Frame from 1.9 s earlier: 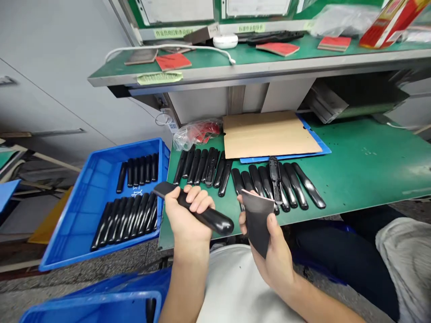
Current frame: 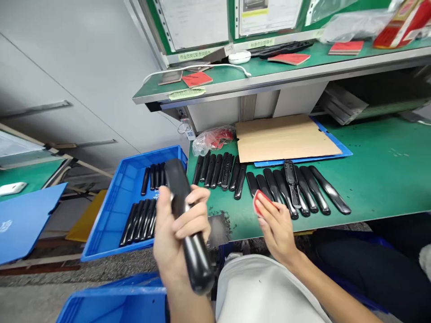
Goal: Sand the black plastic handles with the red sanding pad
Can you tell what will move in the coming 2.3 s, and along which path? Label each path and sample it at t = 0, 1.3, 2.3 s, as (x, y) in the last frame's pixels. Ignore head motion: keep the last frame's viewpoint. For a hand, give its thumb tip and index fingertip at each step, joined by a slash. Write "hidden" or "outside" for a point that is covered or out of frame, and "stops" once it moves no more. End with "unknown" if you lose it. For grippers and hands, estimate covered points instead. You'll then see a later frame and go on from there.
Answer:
black plastic handle: (187, 224) (225, 207) (284, 177)
red sanding pad: (260, 203) (256, 272) hidden
left hand: (175, 189)/(189, 189) (217, 183)/(223, 177) (293, 184)/(283, 177)
right hand: (258, 215)/(253, 200) (269, 301)/(243, 284) unknown

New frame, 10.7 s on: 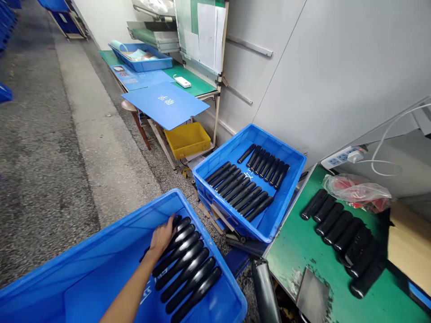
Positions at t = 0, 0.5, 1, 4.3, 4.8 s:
black plastic handle: (165, 235) (166, 226) (164, 228) hidden hidden
left hand: (175, 226)/(173, 216) (166, 236)/(166, 224) outside/(185, 307) unknown

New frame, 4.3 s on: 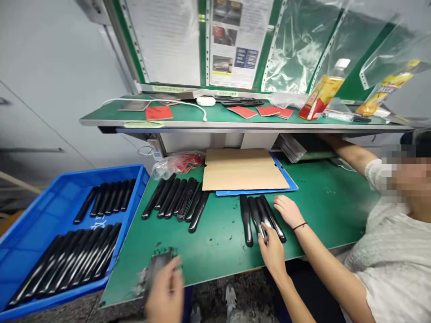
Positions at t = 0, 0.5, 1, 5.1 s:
black plastic handle: (246, 220) (246, 220) (228, 235) outside
black plastic handle: (257, 218) (257, 218) (255, 218) outside
black plastic handle: (273, 218) (273, 218) (273, 218) (174, 300)
right hand: (261, 233)/(262, 224) (285, 247)/(279, 243) (260, 236)/(260, 223) outside

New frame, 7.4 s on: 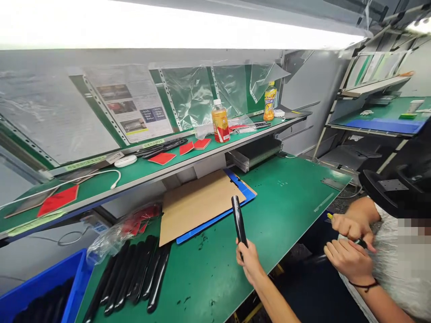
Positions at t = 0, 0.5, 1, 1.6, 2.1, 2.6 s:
red sanding pad: (162, 159) (162, 159) (160, 157) (278, 294) (291, 313) outside
black plastic handle: (240, 229) (207, 252) (154, 288) (203, 292) (224, 312) (229, 322)

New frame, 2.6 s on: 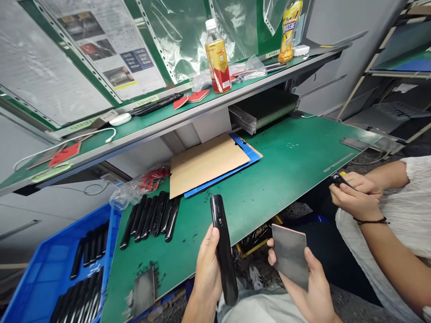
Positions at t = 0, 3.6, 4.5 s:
red sanding pad: (291, 256) (248, 221) (209, 310)
black plastic handle: (224, 249) hidden (201, 246)
right hand: (305, 245)/(281, 235) (255, 262)/(243, 229) outside/(206, 305)

